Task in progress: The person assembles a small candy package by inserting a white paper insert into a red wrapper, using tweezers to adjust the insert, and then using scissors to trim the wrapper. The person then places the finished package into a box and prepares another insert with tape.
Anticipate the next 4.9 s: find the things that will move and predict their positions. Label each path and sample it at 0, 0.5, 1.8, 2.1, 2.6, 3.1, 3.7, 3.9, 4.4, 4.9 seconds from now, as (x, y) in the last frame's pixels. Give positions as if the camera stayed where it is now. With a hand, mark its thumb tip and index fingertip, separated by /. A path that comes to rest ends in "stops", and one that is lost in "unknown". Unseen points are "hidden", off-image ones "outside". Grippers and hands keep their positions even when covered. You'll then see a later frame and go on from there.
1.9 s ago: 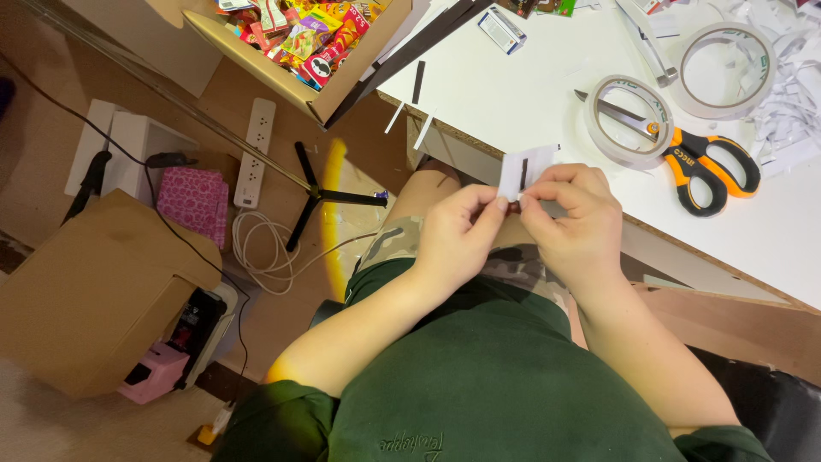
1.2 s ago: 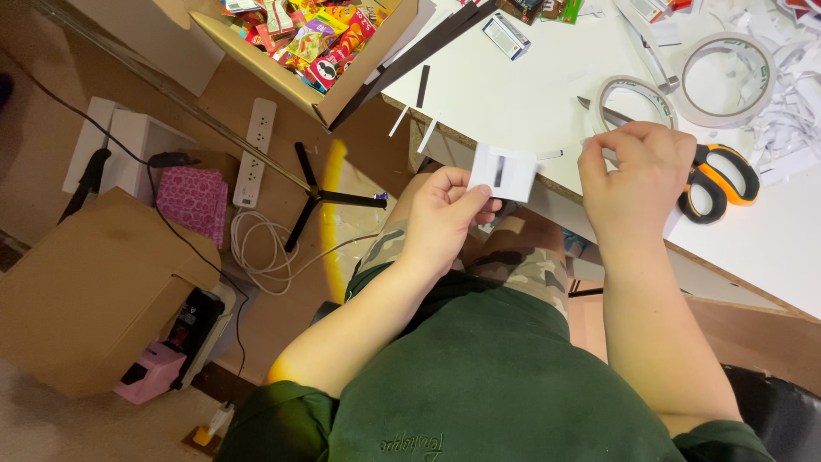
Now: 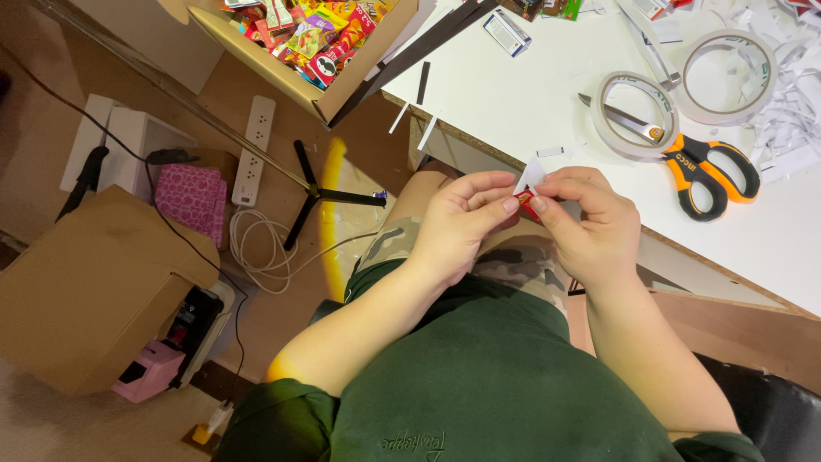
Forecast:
left hand: (513, 198)/(508, 177) (518, 200)/(507, 170) (509, 191)/(510, 182) (506, 193)/(506, 185) (512, 196)/(513, 187) (504, 198)/(510, 194) (507, 207)/(521, 204) (509, 209)/(522, 204) (511, 201)/(519, 195) (514, 205)/(526, 199)
right hand: (535, 199)/(541, 189) (527, 197)/(535, 189) (522, 204)/(532, 194) (521, 212)/(526, 204) (530, 197)/(536, 189) (515, 203)/(517, 201) (521, 203)/(525, 201) stops

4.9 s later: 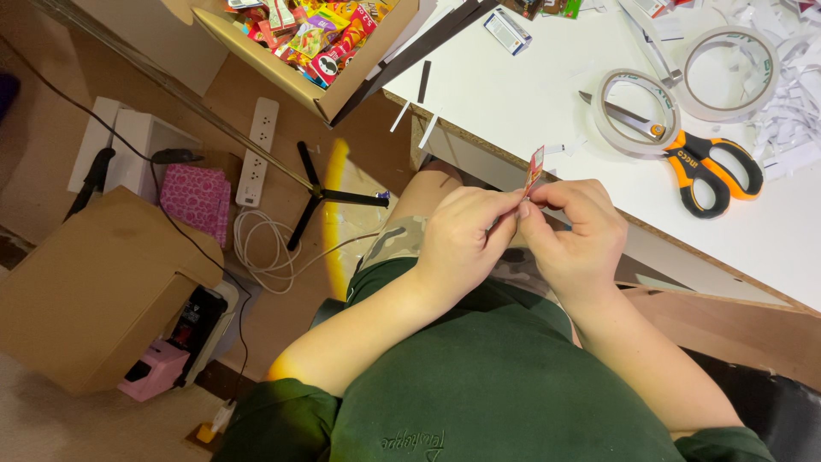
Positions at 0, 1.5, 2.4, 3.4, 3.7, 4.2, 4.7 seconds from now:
small red paper candy wrapper with white inside: (532, 173) (523, 178) (529, 186) (524, 191) (516, 196) (520, 203) (521, 201)
left hand: (513, 202)/(526, 196) (498, 193)/(496, 183) (501, 196)/(505, 184) (503, 202)/(503, 193) (504, 204)/(504, 193) (495, 190)/(505, 194) (505, 197)/(506, 197)
right hand: (520, 197)/(531, 198) (525, 196)/(539, 176) (523, 212)/(525, 203) (519, 198)/(541, 168) (523, 194)/(525, 187) (531, 199)/(519, 201) (530, 197)/(524, 194)

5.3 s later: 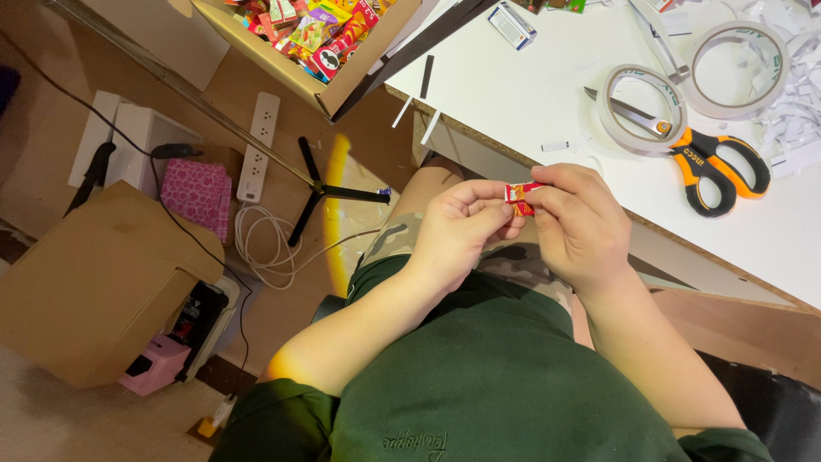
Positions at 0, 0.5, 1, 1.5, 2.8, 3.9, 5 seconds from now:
small red paper candy wrapper with white inside: (523, 196) (521, 199) (521, 199) (530, 194) (516, 200) (525, 208) (502, 191)
left hand: (511, 205)/(514, 190) (508, 195)/(511, 191) (512, 194)/(512, 193) (506, 189)/(507, 190) (523, 200)/(519, 196) (501, 195)/(513, 202) (484, 178)/(499, 171)
right hand: (539, 191)/(527, 195) (535, 192)/(523, 199) (529, 194)/(519, 200) (544, 192)/(557, 178) (535, 192)/(562, 173) (543, 179)/(528, 190) (511, 205)/(522, 192)

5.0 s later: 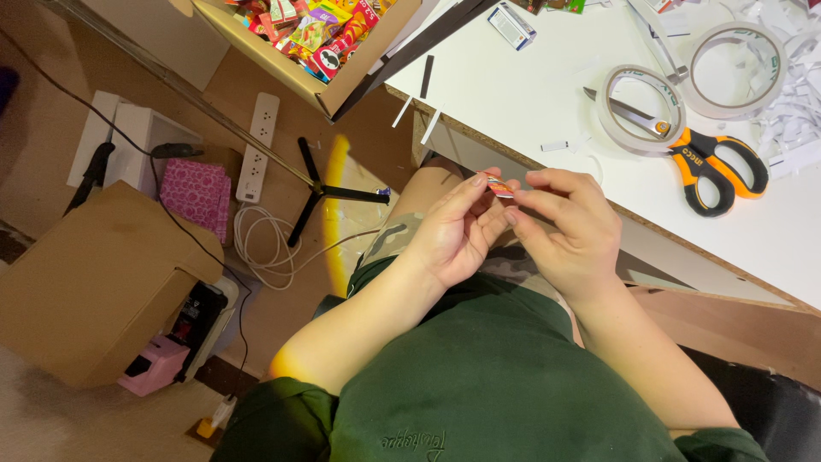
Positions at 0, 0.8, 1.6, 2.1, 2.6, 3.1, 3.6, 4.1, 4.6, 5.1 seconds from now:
small red paper candy wrapper with white inside: (500, 190) (501, 186) (498, 191) (506, 193) (494, 187) (490, 186) (493, 186) (494, 191) (496, 218) (504, 211)
left hand: (483, 177)/(498, 171) (485, 175)/(488, 161) (485, 179)/(485, 169) (495, 187)/(495, 168) (491, 189)/(498, 168) (490, 184)/(499, 168) (491, 184)/(497, 177) (498, 196)/(499, 173) (502, 232)/(499, 205) (489, 200)/(491, 161)
right hand: (509, 204)/(520, 191) (509, 208)/(519, 197) (508, 206)/(510, 201) (497, 221)/(496, 189) (492, 231)/(498, 218) (498, 231)/(500, 214) (489, 232)/(494, 213) (497, 228)/(505, 215) (505, 229)/(505, 217) (499, 231)/(500, 209)

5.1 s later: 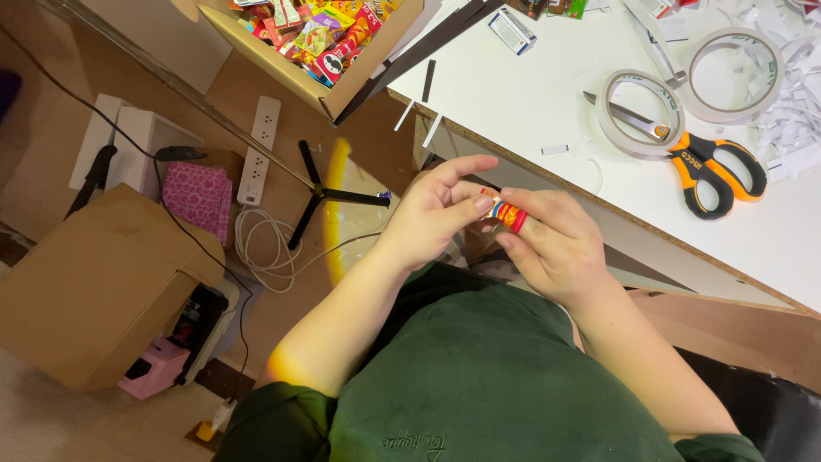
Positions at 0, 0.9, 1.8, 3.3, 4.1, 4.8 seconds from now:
small red paper candy wrapper with white inside: (503, 212) (515, 215) (518, 223) (512, 215) (513, 209) (487, 216)
left hand: (488, 201)/(490, 162) (495, 208)/(493, 164) (504, 213)/(502, 171) (490, 202)/(495, 196) (492, 203)/(489, 212) (498, 231)/(509, 202)
right hand: (498, 232)/(499, 209) (506, 227)/(517, 219) (502, 230)/(513, 226) (505, 224)/(512, 216) (536, 205)/(525, 210) (496, 220)/(495, 217)

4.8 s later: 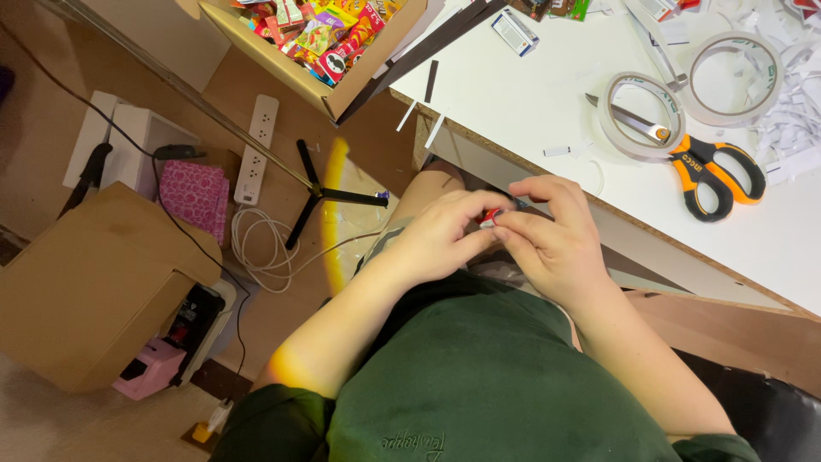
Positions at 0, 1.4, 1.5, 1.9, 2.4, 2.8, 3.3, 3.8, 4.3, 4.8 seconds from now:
small red paper candy wrapper with white inside: (490, 217) (479, 210) (478, 209) (482, 217) (487, 227) (488, 229) (490, 232) (485, 228) (485, 226) (475, 208)
short strip with white adhesive backing: (555, 151) (523, 205) (522, 205) (516, 206) (514, 206) (515, 207) (514, 210) (516, 213) (518, 209) (519, 202)
left hand: (500, 233)/(512, 203) (513, 216)/(513, 212) (512, 215)/(512, 213) (509, 214)/(509, 214) (507, 217)/(508, 217) (508, 218)/(511, 219) (508, 224)/(508, 221) (511, 224)/(511, 226) (507, 222)/(508, 224) (505, 211)/(505, 216)
right hand: (499, 222)/(498, 218) (526, 203)/(526, 207) (524, 204)/(525, 208) (521, 210)/(520, 208) (525, 211)/(523, 217) (526, 214)/(522, 218) (522, 216)/(520, 220) (524, 220)/(521, 224) (524, 211)/(525, 220) (627, 146)/(613, 141)

